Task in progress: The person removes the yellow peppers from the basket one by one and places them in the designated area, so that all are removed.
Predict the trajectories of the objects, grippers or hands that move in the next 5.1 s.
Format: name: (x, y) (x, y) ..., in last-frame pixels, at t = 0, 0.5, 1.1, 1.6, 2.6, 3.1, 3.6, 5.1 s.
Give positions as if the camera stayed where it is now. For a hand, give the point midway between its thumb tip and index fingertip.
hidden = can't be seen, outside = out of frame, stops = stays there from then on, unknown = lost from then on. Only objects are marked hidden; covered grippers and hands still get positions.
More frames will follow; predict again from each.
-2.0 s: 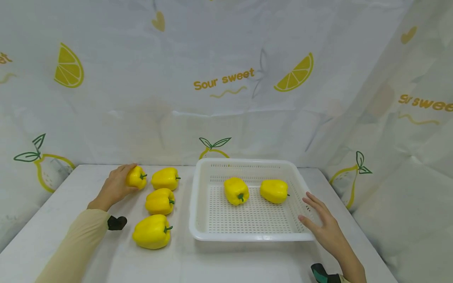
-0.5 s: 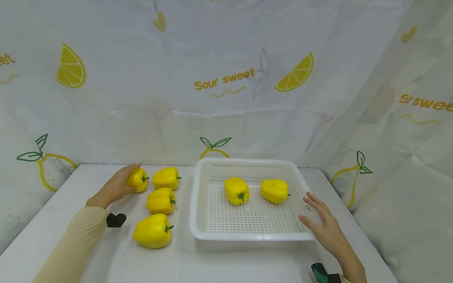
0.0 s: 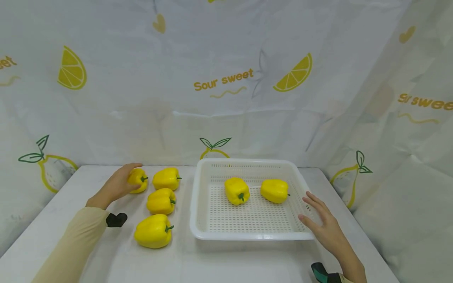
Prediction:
left hand: (145, 176) (151, 175) (159, 173) (167, 173) (185, 170) (199, 169) (214, 168) (240, 176)

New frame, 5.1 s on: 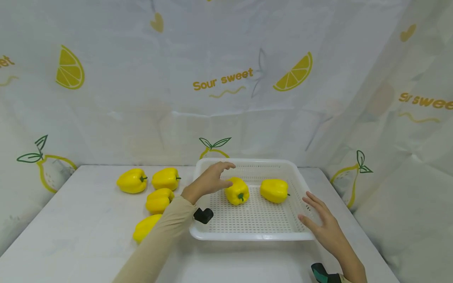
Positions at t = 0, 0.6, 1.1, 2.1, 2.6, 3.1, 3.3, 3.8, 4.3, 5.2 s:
yellow bell pepper: (236, 191) (236, 191) (237, 192) (238, 193) (237, 194) (234, 196) (233, 196) (231, 199) (230, 201) (230, 194)
left hand: (239, 176) (242, 181) (242, 189) (243, 188) (244, 190) (244, 194) (244, 195) (243, 200) (240, 203) (243, 195)

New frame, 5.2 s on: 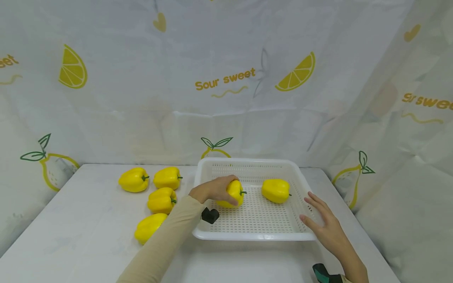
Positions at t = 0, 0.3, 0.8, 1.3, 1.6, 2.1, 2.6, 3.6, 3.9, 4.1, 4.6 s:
yellow bell pepper: (231, 194) (232, 191) (232, 185) (231, 183) (227, 183) (217, 182) (202, 182) (173, 185) (162, 184) (155, 184) (144, 184)
left hand: (244, 195) (245, 192) (244, 186) (241, 184) (236, 183) (225, 182) (212, 181) (181, 185) (170, 183) (165, 182) (154, 182)

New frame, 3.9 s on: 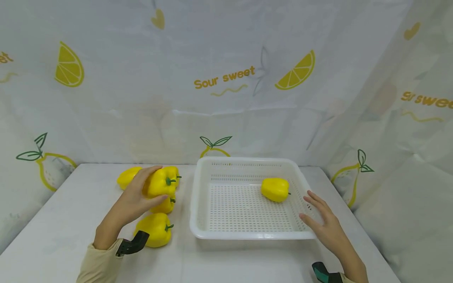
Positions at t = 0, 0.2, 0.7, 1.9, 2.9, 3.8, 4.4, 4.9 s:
yellow bell pepper: (161, 183) (154, 183) (143, 184) (129, 191) (127, 199) (127, 201) stops
left hand: (169, 183) (164, 182) (152, 182) (137, 190) (134, 197) (133, 199) (134, 198) (137, 193)

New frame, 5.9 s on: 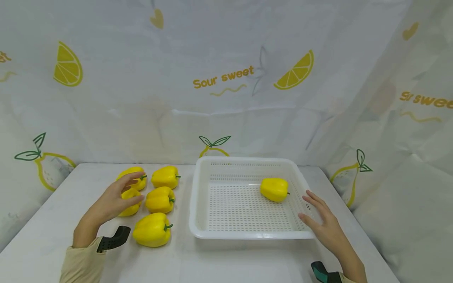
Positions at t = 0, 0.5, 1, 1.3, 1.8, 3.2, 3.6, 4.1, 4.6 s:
left hand: (148, 186) (160, 185) (173, 186) (182, 185) (196, 174) (240, 159) (252, 163) (268, 169) (277, 179)

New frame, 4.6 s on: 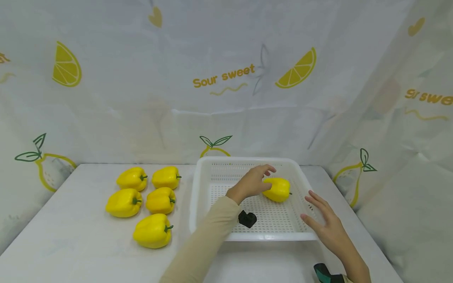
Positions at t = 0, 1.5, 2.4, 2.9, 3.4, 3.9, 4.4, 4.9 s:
yellow bell pepper: (276, 189) (278, 191) (280, 197) (279, 202) (281, 209) (281, 211) (282, 211) (279, 207)
left hand: (279, 179) (280, 192) (284, 198) (285, 202) (285, 208) (285, 210) (286, 210) (283, 205)

